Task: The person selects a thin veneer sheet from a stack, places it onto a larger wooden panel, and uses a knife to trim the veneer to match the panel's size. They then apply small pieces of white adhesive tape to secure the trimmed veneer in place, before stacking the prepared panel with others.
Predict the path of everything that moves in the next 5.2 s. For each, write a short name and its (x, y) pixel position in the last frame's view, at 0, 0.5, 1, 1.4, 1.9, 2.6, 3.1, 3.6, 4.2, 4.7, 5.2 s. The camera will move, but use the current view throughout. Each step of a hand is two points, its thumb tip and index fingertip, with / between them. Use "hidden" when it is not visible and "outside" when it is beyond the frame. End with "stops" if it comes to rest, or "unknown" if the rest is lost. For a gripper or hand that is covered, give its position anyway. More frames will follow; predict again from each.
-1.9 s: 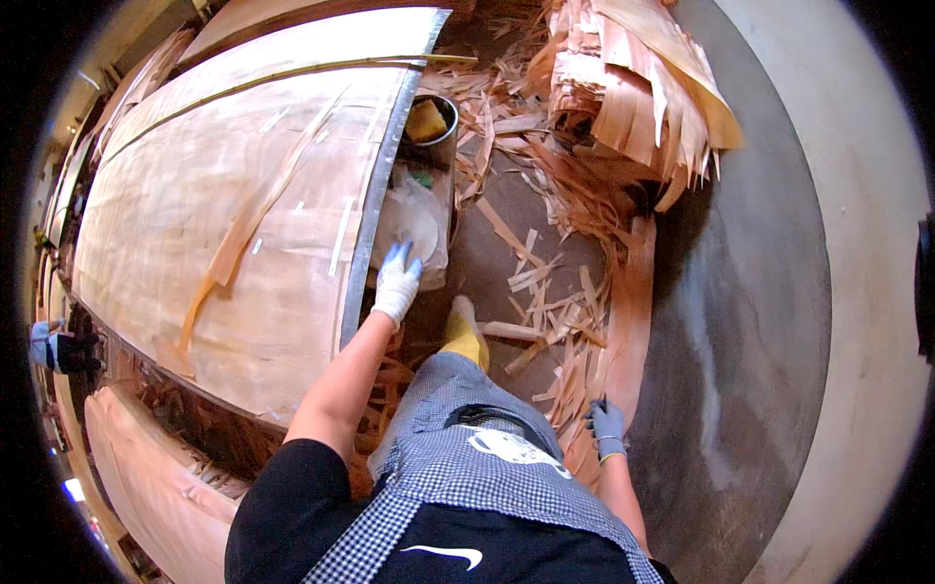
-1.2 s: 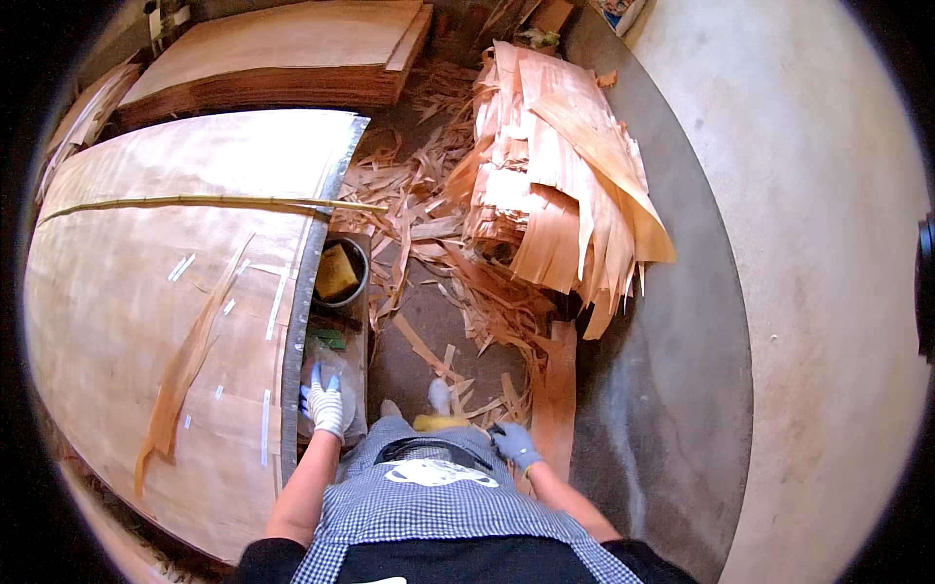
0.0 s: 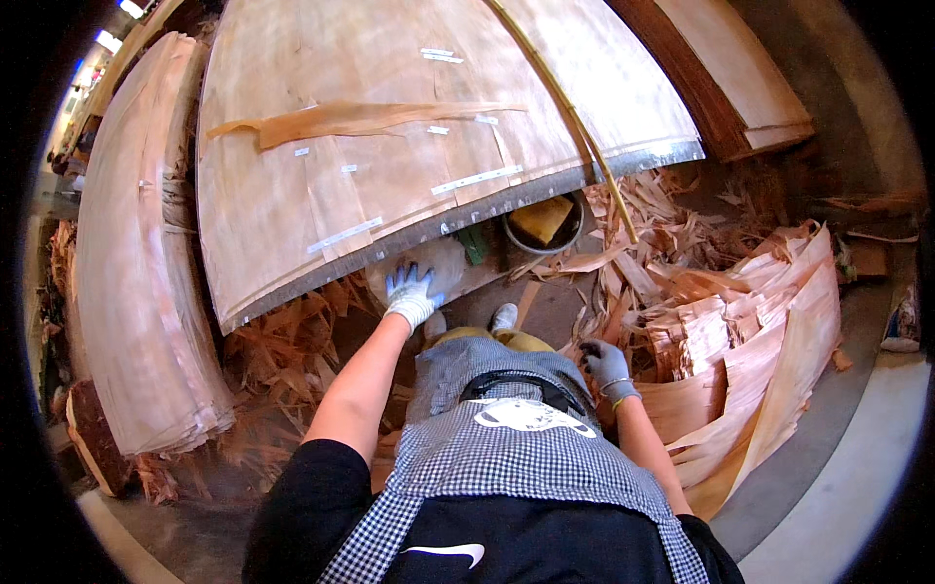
black utility knife: hidden (572, 385) (582, 378) (593, 371) (565, 362) (644, 338) (641, 297) (562, 299) (566, 313) (565, 252) (575, 316)
strip of white adhesive tape: hidden hidden hidden hidden (361, 209) (555, 260) (530, 262) (499, 251) (490, 252) (463, 259) (515, 315)
left hand: (442, 300)/(427, 272) (444, 303)/(440, 276) (425, 272)/(418, 270) (426, 256)/(415, 249) (323, 189)/(319, 170) (552, 327)/(564, 287) (604, 312)/(611, 299) (544, 276)/(551, 278) (562, 305)/(567, 293) (535, 253)/(546, 236) (569, 315)/(579, 289)
right hand: (589, 356)/(584, 345) (573, 389)/(570, 379) (582, 376)/(578, 370) (595, 377)/(590, 367) (563, 363)/(560, 354) (650, 287)/(631, 278) (649, 314)/(650, 278) (564, 318)/(557, 313) (560, 266)/(551, 271) (572, 249)/(576, 248) (603, 348)/(606, 344)

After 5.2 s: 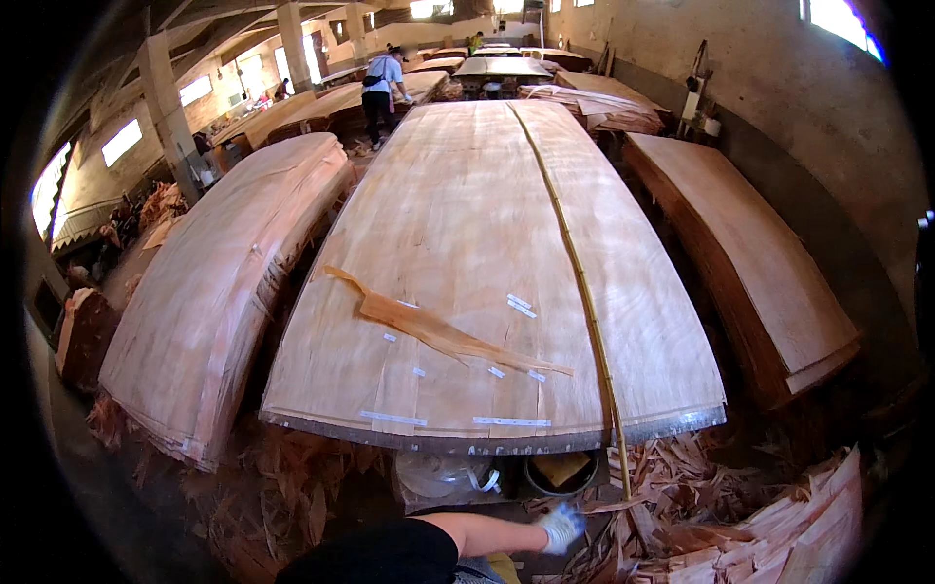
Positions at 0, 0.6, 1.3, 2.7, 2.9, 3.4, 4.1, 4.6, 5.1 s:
black utility knife: (567, 547) outside hidden outside outside outside hidden hidden hidden
strip of white adhesive tape: (511, 532) outside outside outside outside outside hidden hidden hidden
narrow tan veneer sheet: (825, 540) (825, 540) hidden outside (700, 576) (708, 545) hidden hidden hidden
left hand: (562, 546)/(580, 527) outside outside (626, 577)/(645, 563) (623, 563)/(635, 549) (652, 533)/(645, 525) outside unknown
right hand: (586, 580)/(591, 577) outside unknown

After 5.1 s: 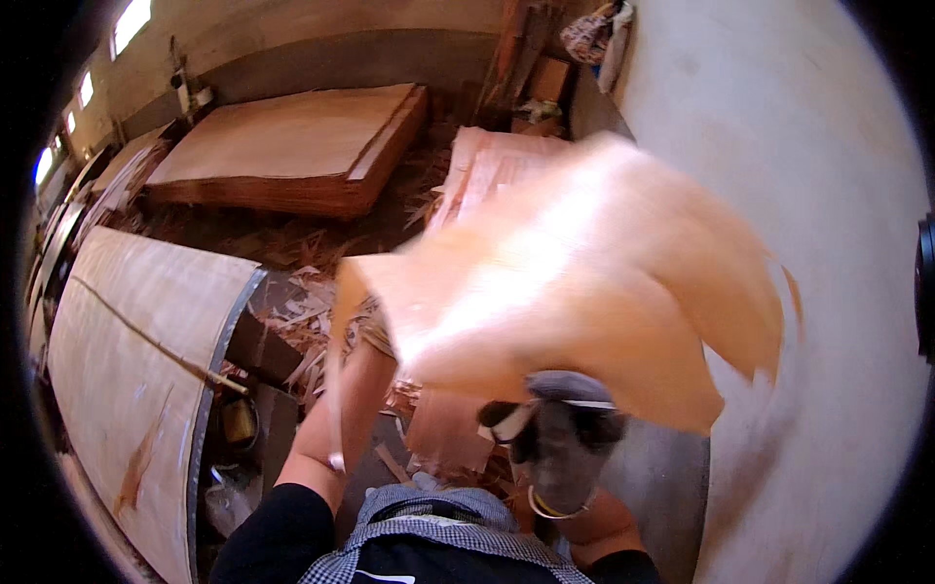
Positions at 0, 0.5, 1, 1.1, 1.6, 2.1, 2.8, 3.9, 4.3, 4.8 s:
black utility knife: (562, 423) (311, 453) (293, 516) (296, 535) outside hidden hidden hidden hidden (63, 404)
strip of white adhesive tape: (519, 419) (310, 417) (272, 511) (267, 525) (251, 580) outside hidden hidden hidden hidden
narrow tan veneer sheet: (521, 323) (492, 371) hidden hidden hidden hidden hidden hidden hidden hidden
wide veneer sheet with jagged end: (570, 285) (240, 321) (206, 524) (214, 543) hidden hidden hidden hidden hidden (73, 413)
left hand: (444, 308)/(455, 295) (200, 402)/(202, 367) (195, 564)/(194, 550) outside/(204, 580) unknown
right hand: (529, 402)/(529, 387) (272, 371)/(275, 390) (258, 503)/(262, 501) (270, 529)/(277, 528) outside unknown

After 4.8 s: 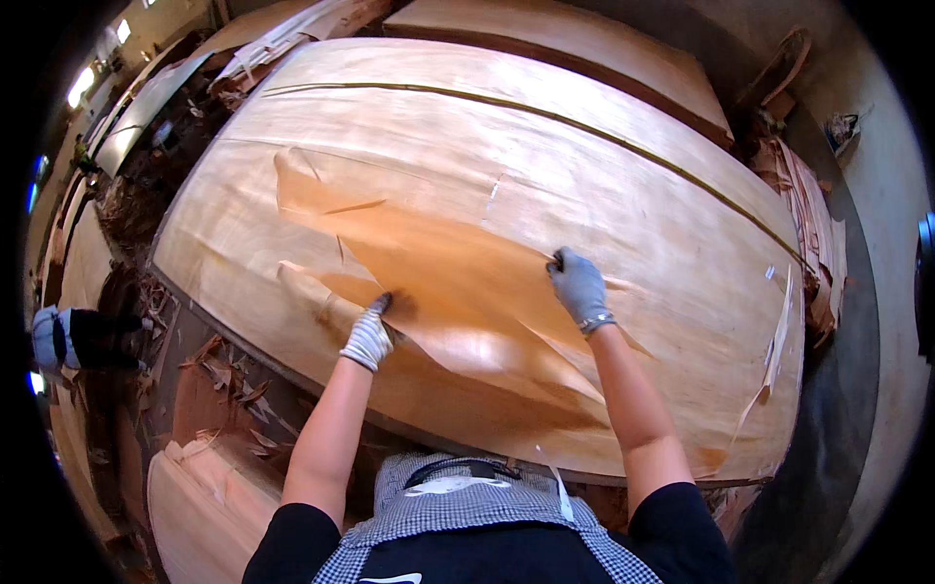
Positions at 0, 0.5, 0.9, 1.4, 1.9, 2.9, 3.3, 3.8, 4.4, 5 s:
black utility knife: (558, 261) (570, 217) (535, 168) (503, 210) (463, 237) (555, 289) (593, 227) (514, 183) (583, 244) (501, 187)
wide veneer sheet with jagged end: (446, 292) (469, 241) (455, 209) (470, 225) stops
left hand: (382, 294)/(396, 290) (439, 265)/(445, 283) (494, 223)/(497, 202) (439, 186)/(438, 167) (447, 187)/(446, 166) (490, 216)/(492, 197) (493, 220)/(496, 200) (459, 187)/(455, 157) (457, 193)/(460, 168) (463, 191)/(460, 157)
right hand: (550, 264)/(555, 263) (569, 222)/(575, 222) (544, 182)/(545, 180) (511, 225)/(518, 226) (473, 259)/(479, 256) (563, 298)/(568, 295) (603, 241)/(608, 240) (523, 200)/(526, 199) (591, 256)/(597, 254) (507, 202)/(516, 196)

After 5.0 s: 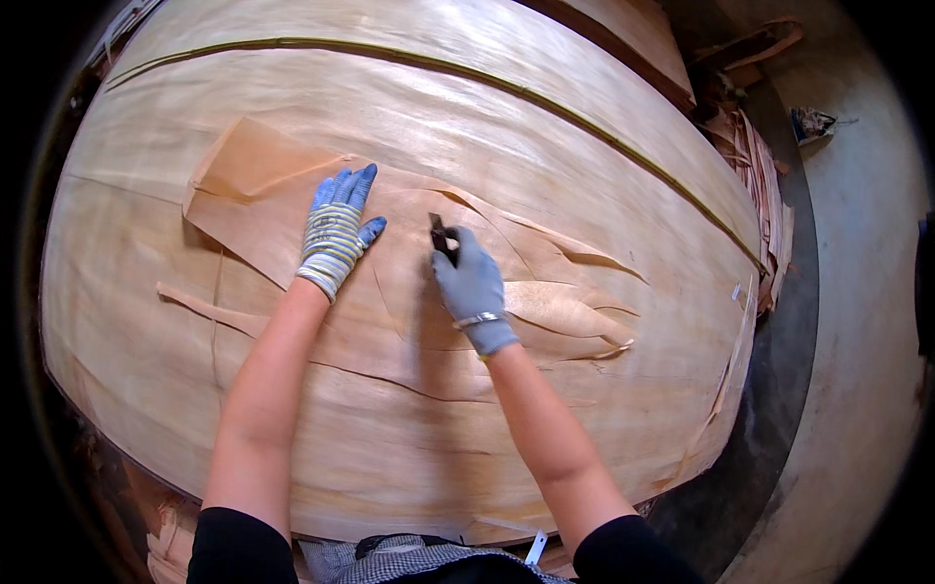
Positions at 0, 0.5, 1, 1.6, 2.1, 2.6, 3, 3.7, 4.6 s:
black utility knife: (441, 238) (427, 269) stops
strip of white adhesive tape: (533, 543) (533, 543) (533, 543) (508, 556) (487, 458) (468, 444) (465, 397) (506, 355) (438, 257)
wide veneer sheet with jagged end: (402, 263) (379, 267) (350, 295) (338, 458) stops
left hand: (376, 222)/(369, 168) (388, 258)/(387, 249) (370, 296)/(369, 248) (284, 565)/(268, 555) (394, 437)/(398, 407) (467, 391)/(481, 362) (449, 324)/(455, 289) (524, 306)/(533, 284) (355, 235)/(357, 205)
right hand: (447, 252)/(460, 234) (560, 272)/(566, 260) (548, 577)/(541, 548) outside (536, 406)/(530, 401) (484, 375)/(485, 376) (462, 298)/(460, 306) (563, 297)/(566, 298) (416, 200)/(425, 210)

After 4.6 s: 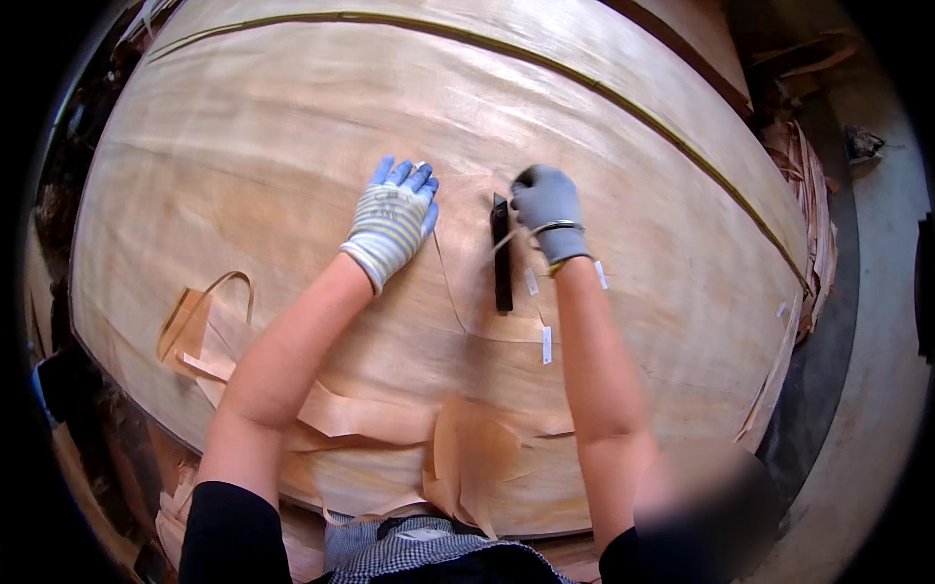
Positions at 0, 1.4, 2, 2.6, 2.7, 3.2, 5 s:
black utility knife: (501, 254) (494, 231) (643, 451) (603, 501) (598, 502) (598, 549) (707, 274)
wide veneer sheet with jagged end: (387, 416) (361, 414) (344, 472) (362, 361) (415, 341) (557, 428) hidden
left hand: (432, 208)/(435, 179) (406, 422)/(388, 373) (323, 548)/(313, 539) (340, 416)/(342, 405) (390, 422)/(393, 412) (563, 465)/(569, 450) (667, 289)/(671, 264)
right hand: (497, 180)/(503, 191) (497, 247)/(534, 194) (619, 443)/(644, 425) (598, 492)/(602, 490) (593, 494)/(602, 489) (600, 539)/(595, 537) (693, 279)/(689, 282)

